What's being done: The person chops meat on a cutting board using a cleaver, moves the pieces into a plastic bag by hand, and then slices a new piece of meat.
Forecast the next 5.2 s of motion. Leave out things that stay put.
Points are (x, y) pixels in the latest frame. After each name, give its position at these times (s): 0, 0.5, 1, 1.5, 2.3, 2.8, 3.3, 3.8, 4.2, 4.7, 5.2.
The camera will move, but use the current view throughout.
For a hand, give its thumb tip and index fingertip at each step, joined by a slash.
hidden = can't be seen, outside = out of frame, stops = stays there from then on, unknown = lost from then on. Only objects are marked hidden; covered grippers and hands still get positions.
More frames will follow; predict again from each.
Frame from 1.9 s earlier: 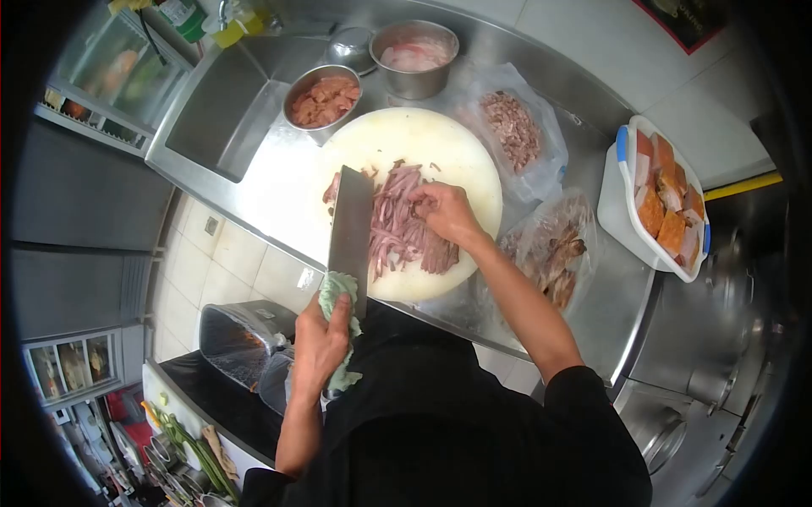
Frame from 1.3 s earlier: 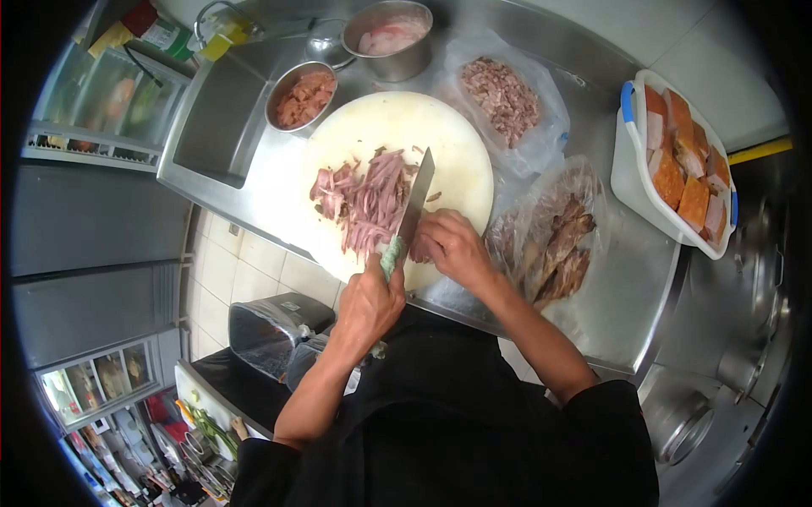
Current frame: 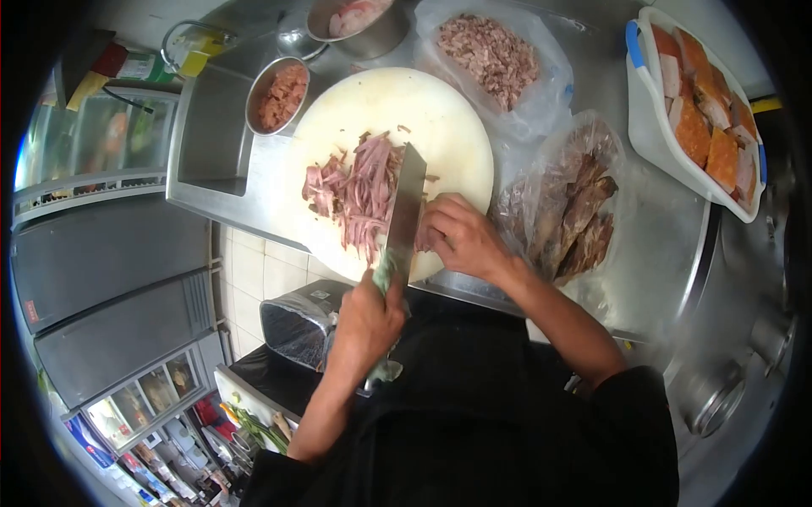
steel cleaver: (406, 205) (408, 181) (410, 159) (411, 213) (410, 203) (412, 159) (413, 117) (419, 178) (420, 135) (277, 191) (330, 197)
green cloth: (384, 275) (391, 245) (392, 223) (391, 286) (391, 275) (397, 227) (397, 173) (399, 249) (409, 198) (279, 250) (330, 252)
left hand: (396, 276)/(385, 276) (403, 246)/(392, 249) (401, 224)/(390, 229) (405, 281)/(393, 290) (402, 275)/(390, 279) (406, 231)/(399, 238) (404, 177)/(396, 183) (408, 248)/(396, 253) (418, 203)/(409, 204) (284, 246)/(283, 249) (330, 265)/(318, 259)
right hand: (434, 233)/(429, 226) (432, 230)/(431, 223) (434, 237)/(432, 232) (434, 236)/(431, 219) (432, 233)/(428, 220) (439, 235)/(431, 223) (438, 234)/(430, 217) (444, 226)/(435, 222) (440, 232)/(430, 220) (411, 240)/(411, 186) (352, 209)/(373, 144)

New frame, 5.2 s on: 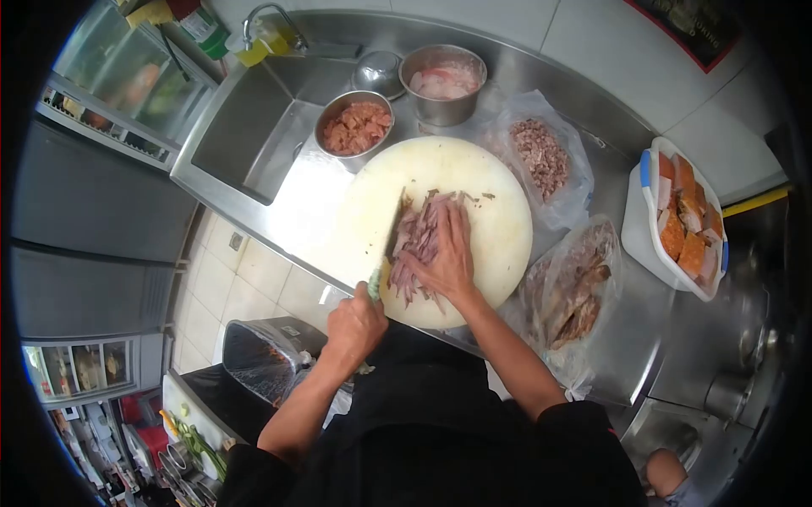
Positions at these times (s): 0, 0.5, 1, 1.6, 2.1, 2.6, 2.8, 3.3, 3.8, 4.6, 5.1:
steel cleaver: (391, 234) (424, 235) (428, 213) (351, 220) (347, 273) (367, 261) (368, 255) (334, 256) (310, 260) (341, 260) (373, 237)
green cloth: (376, 285) (383, 269) (373, 210) (310, 279) (341, 336) (362, 323) (356, 316) (323, 313) (304, 318) (331, 319) (354, 291)
pile of cut meat strips: (425, 243) (434, 246) (420, 244) (413, 238) (415, 243) (415, 251) (419, 253) (415, 257) (412, 257) (416, 257) (432, 244)
left hand: (374, 297)/(360, 289) (374, 280)/(371, 262) (355, 215)/(364, 199) (312, 286)/(306, 279) (350, 338)/(342, 337) (369, 328)/(357, 329) (361, 321)/(351, 319) (328, 316)/(324, 313) (306, 322)/(306, 321) (336, 325)/(329, 326) (353, 302)/(346, 296)
right hand: (405, 252)/(444, 201) (418, 246)/(471, 216) (446, 245)/(462, 238) (409, 274)/(417, 232) (422, 231)/(417, 180) (421, 259)/(422, 221) (420, 266)/(431, 226) (385, 240)/(393, 221) (391, 244)/(384, 237) (391, 301)/(395, 231) (387, 254)/(416, 208)

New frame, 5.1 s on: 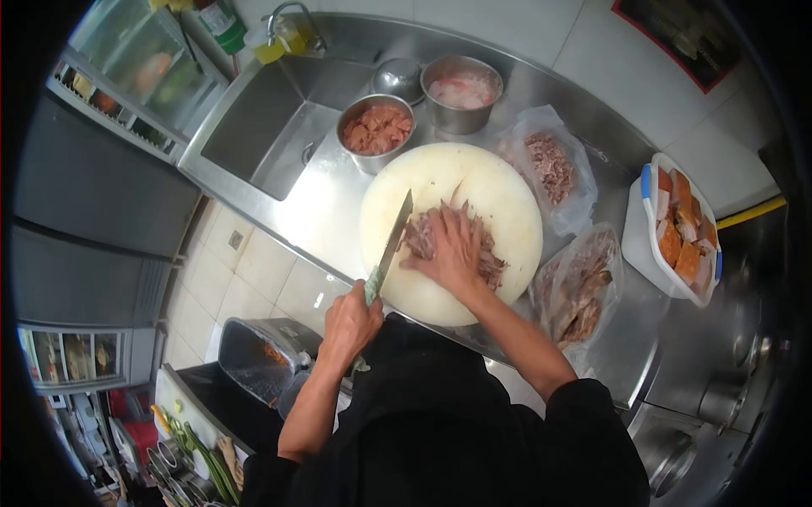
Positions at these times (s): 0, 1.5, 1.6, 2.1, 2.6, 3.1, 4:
steel cleaver: (395, 234) (356, 253) (368, 247) (387, 250) (414, 201) (425, 183) (426, 200)
green cloth: (373, 286) (340, 308) (349, 303) (358, 303) (388, 240) (398, 227) (396, 243)
left hand: (372, 296)/(364, 291) (346, 311)/(340, 310) (352, 305)/(345, 304) (365, 307)/(353, 306) (393, 244)/(376, 256) (412, 227)/(398, 234) (406, 244)/(391, 255)
right hand: (407, 252)/(436, 208) (463, 214)/(466, 205) (458, 210)/(463, 198) (420, 238)/(427, 220) (425, 227)/(437, 212) (422, 235)/(427, 224) (422, 234)/(431, 225)

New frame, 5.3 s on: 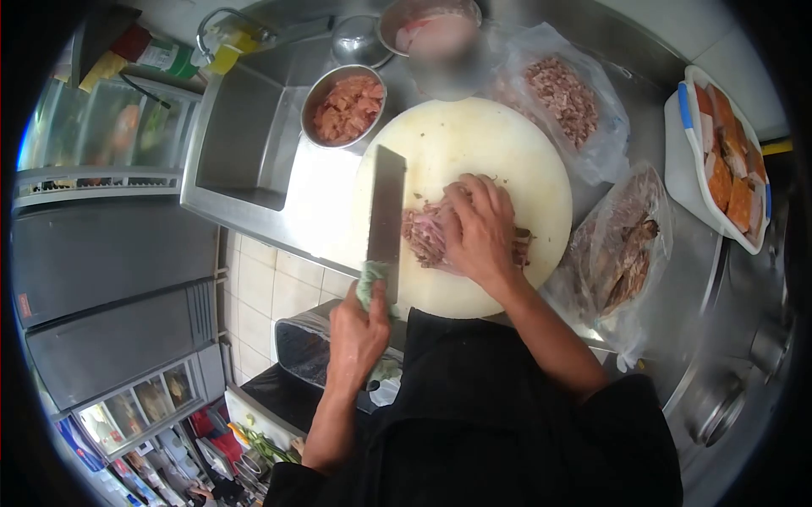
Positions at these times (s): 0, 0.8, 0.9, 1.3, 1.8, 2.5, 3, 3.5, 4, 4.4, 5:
steel cleaver: (386, 213) (422, 147) (418, 149) (419, 201) (419, 219) (422, 230) (427, 163) (431, 142) (432, 158) (370, 171) (370, 226)
green cloth: (369, 284) (407, 197) (401, 194) (405, 269) (402, 284) (408, 297) (412, 223) (417, 187) (423, 213) (361, 245) (368, 294)
pile of cut meat strips: (459, 233) (479, 228) (479, 228) (479, 228) (479, 228) (479, 228) (479, 228) (479, 228) (479, 228) (458, 230) (454, 228)
left hand: (375, 280)/(375, 288) (416, 199)/(407, 210) (410, 195)/(400, 214) (417, 265)/(408, 275) (417, 283)/(403, 290) (421, 290)/(407, 307) (424, 224)/(410, 252) (429, 190)/(417, 208) (434, 218)/(425, 224) (369, 233)/(374, 248) (373, 288)/(376, 294)
right hand: (450, 206)/(450, 193) (437, 221)/(437, 206) (438, 220)/(436, 207) (437, 217)/(437, 205) (437, 215)/(440, 206) (440, 217)/(443, 210) (452, 212)/(453, 197) (457, 215)/(450, 202) (454, 215)/(448, 201) (427, 248)/(447, 194) (431, 256)/(429, 244)

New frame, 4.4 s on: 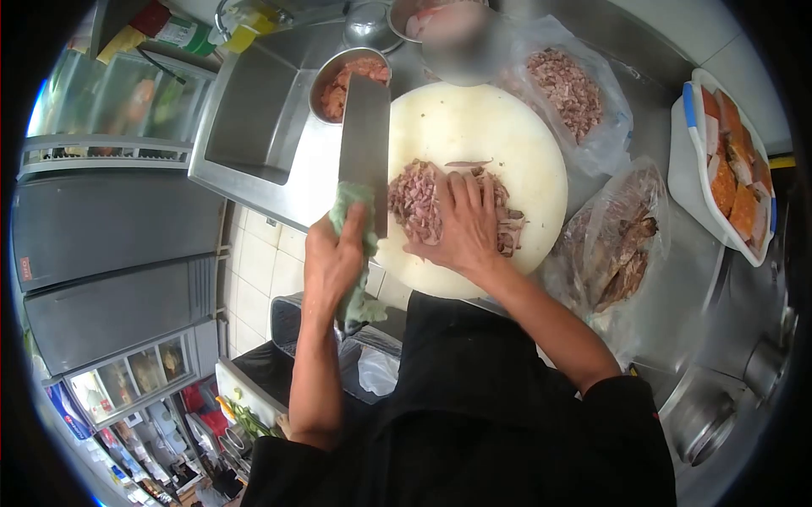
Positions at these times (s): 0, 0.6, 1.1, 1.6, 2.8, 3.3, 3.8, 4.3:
steel cleaver: (365, 142) (364, 197) (377, 196) (423, 181) (441, 127) (439, 162) (437, 188) (440, 203)
green cloth: (351, 213) (357, 264) (367, 264) (408, 253) (425, 182) (426, 227) (424, 253) (427, 269)
pile of cut meat strips: (450, 208) (444, 207) (438, 208) (446, 187) stops
left hand: (360, 199)/(366, 218) (361, 257)/(365, 265) (371, 258)/(371, 266) (413, 253)/(402, 269) (434, 184)/(427, 193) (436, 224)/(425, 230) (434, 249)/(424, 262) (435, 261)/(424, 274)
right hand: (419, 225)/(441, 172) (423, 233)/(422, 221) (453, 222)/(449, 199) (446, 190)/(452, 174) (451, 196)/(450, 186) (453, 189)/(452, 183) (457, 190)/(455, 182) (459, 194)/(458, 185)

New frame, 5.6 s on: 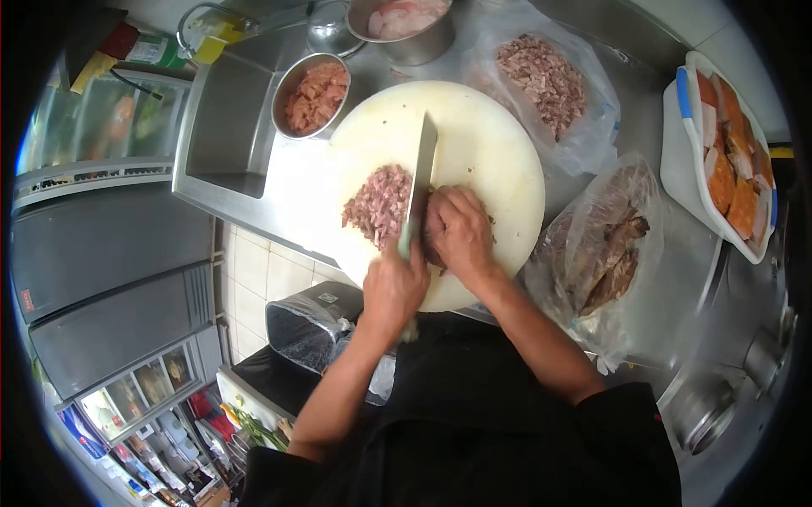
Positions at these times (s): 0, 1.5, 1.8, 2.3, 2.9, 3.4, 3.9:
steel cleaver: (421, 171) (426, 138) (425, 190) (421, 132) (428, 137) (431, 183) (432, 202)
green cloth: (407, 238) (415, 199) (408, 249) (404, 188) (414, 198) (416, 249) (414, 270)
left hand: (419, 239)/(405, 246) (428, 201)/(416, 216) (416, 258)/(403, 275) (414, 188)/(398, 207) (428, 192)/(417, 210) (428, 245)/(415, 258) (422, 276)/(405, 288)
right hand: (436, 207)/(435, 195) (444, 206)/(438, 195) (455, 206)/(449, 194) (451, 206)/(447, 199) (447, 208)/(444, 198) stops

